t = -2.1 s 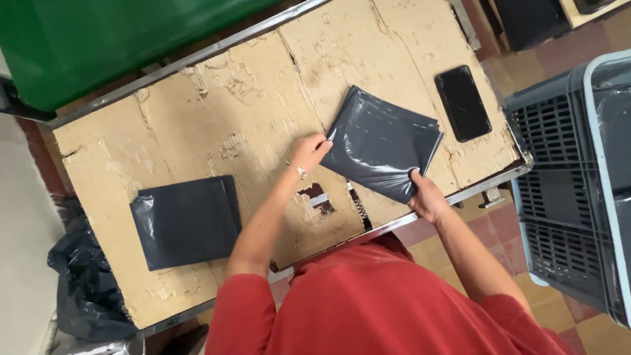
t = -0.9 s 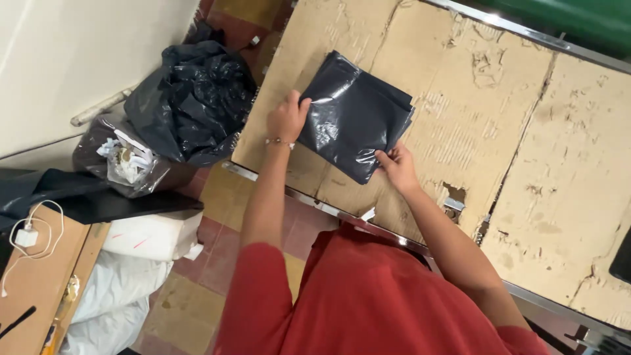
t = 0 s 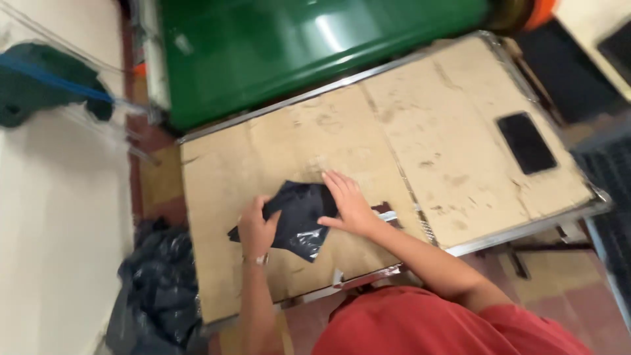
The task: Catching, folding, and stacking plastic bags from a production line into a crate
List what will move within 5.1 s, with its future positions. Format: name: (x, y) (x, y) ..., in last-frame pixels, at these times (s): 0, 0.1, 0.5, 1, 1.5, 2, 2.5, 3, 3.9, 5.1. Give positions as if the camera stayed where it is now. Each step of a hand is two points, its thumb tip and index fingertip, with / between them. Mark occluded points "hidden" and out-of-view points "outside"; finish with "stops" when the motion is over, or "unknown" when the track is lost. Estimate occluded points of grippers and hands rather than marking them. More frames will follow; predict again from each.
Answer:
folded black plastic bags: (296, 217) (337, 212) (623, 221) outside outside outside outside outside hidden hidden
folded black plastic bags: (288, 222) (321, 216) (540, 220) outside hidden hidden hidden hidden hidden hidden
left hand: (280, 213)/(271, 202) (316, 215)/(314, 203) (552, 187)/(522, 131) outside outside outside outside (561, 255)/(556, 253) (324, 247)/(324, 251) (284, 204)/(282, 209)
right hand: (318, 225)/(321, 178) (345, 219)/(347, 169) (575, 227)/(571, 225) outside outside outside outside (627, 216)/(622, 203) (405, 180)/(416, 164) (403, 176)/(416, 159)

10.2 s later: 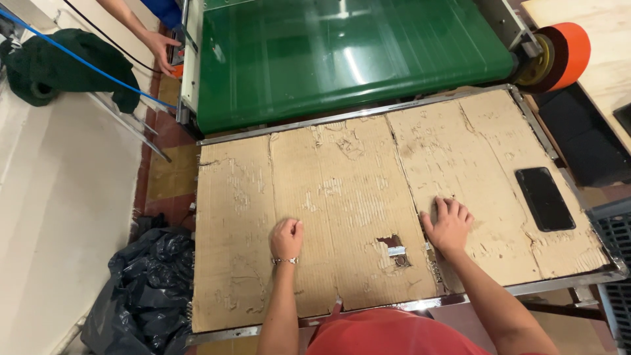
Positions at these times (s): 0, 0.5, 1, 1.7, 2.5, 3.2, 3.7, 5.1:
left hand: (299, 222)/(297, 227) (299, 222)/(297, 227) (299, 222)/(296, 228) (299, 222)/(296, 228) (299, 222)/(297, 228) (299, 222)/(296, 228) (299, 222)/(296, 228) (283, 131)/(286, 132)
right hand: (423, 213)/(437, 199) (423, 214)/(437, 199) (422, 213)/(437, 199) (422, 213)/(437, 199) (422, 214)/(437, 199) (422, 214)/(437, 199) (421, 213)/(436, 199) (407, 109)/(399, 109)

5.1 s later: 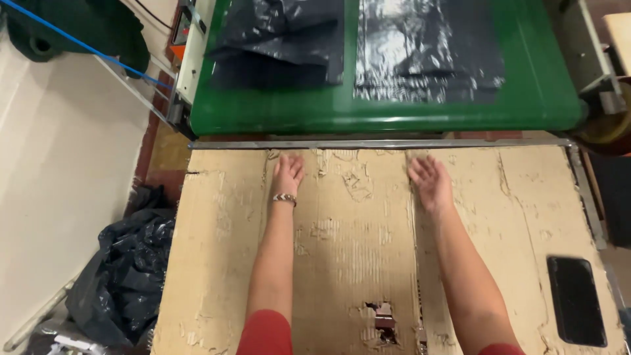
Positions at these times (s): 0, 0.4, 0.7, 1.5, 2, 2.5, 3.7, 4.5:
stack of black plastic bags: (281, 41) (274, 120) (263, 185) (274, 261) (274, 265) (273, 271) outside (281, 234)
stack of black plastic bags: (429, 49) (432, 118) (401, 327) stops
left hand: (284, 155)/(289, 154) (262, 175)/(265, 180) (241, 262)/(246, 265) (288, 303)/(273, 290) (299, 352)/(287, 334) (253, 345)/(260, 338) outside (223, 312)/(222, 306)
right hand: (436, 159)/(426, 154) (447, 183)/(441, 187) (414, 292)/(370, 294) (348, 298)/(347, 293) (339, 308)/(344, 308) (356, 303)/(359, 312) outside (341, 186)/(342, 181)

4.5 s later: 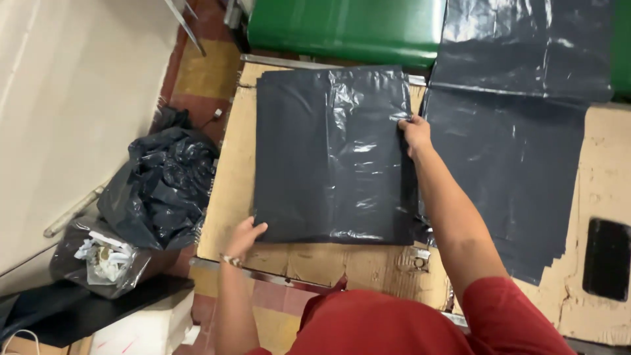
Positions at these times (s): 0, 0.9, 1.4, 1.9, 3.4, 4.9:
stack of black plastic bags: (335, 156) (331, 161) (332, 152) (339, 154) (319, 227) (309, 209)
stack of black plastic bags: (518, 128) (518, 128) (518, 128) (518, 128) (518, 128) (484, 181)
left hand: (267, 221)/(265, 216) (341, 198)/(326, 176) (364, 188)/(355, 161) (299, 139)/(323, 140) (320, 286)/(314, 278) (406, 218)/(407, 209)
right hand: (396, 122)/(397, 117) (388, 143)/(408, 121) (379, 97)/(400, 86) (389, 110)/(396, 91) (314, 288)/(308, 267) (543, 238)/(574, 238)

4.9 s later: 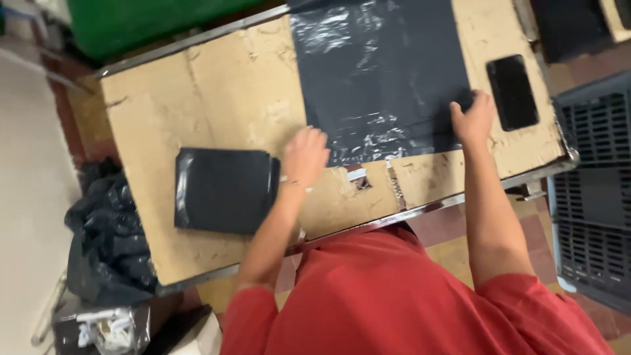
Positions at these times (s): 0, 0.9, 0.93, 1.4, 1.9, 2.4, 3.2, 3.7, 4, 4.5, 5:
stack of black plastic bags: (383, 79) (376, 58) (375, 57) (391, 41) (465, 156) (356, 78) (359, 79) (354, 76) (355, 76) (360, 90) (384, 111)
left hand: (323, 150)/(318, 141) (367, 157)/(360, 131) (369, 161)/(360, 130) (331, 152)/(336, 135) (329, 337)/(349, 333) (263, 78)/(288, 80) (398, 102)/(390, 74) (391, 91)/(383, 75) (391, 91)/(384, 75) (387, 83)/(383, 72) (287, 74)/(323, 69)
right hand: (452, 104)/(475, 89) (441, 97)/(462, 89) (441, 95)/(462, 88) (496, 50)/(505, 19) unknown

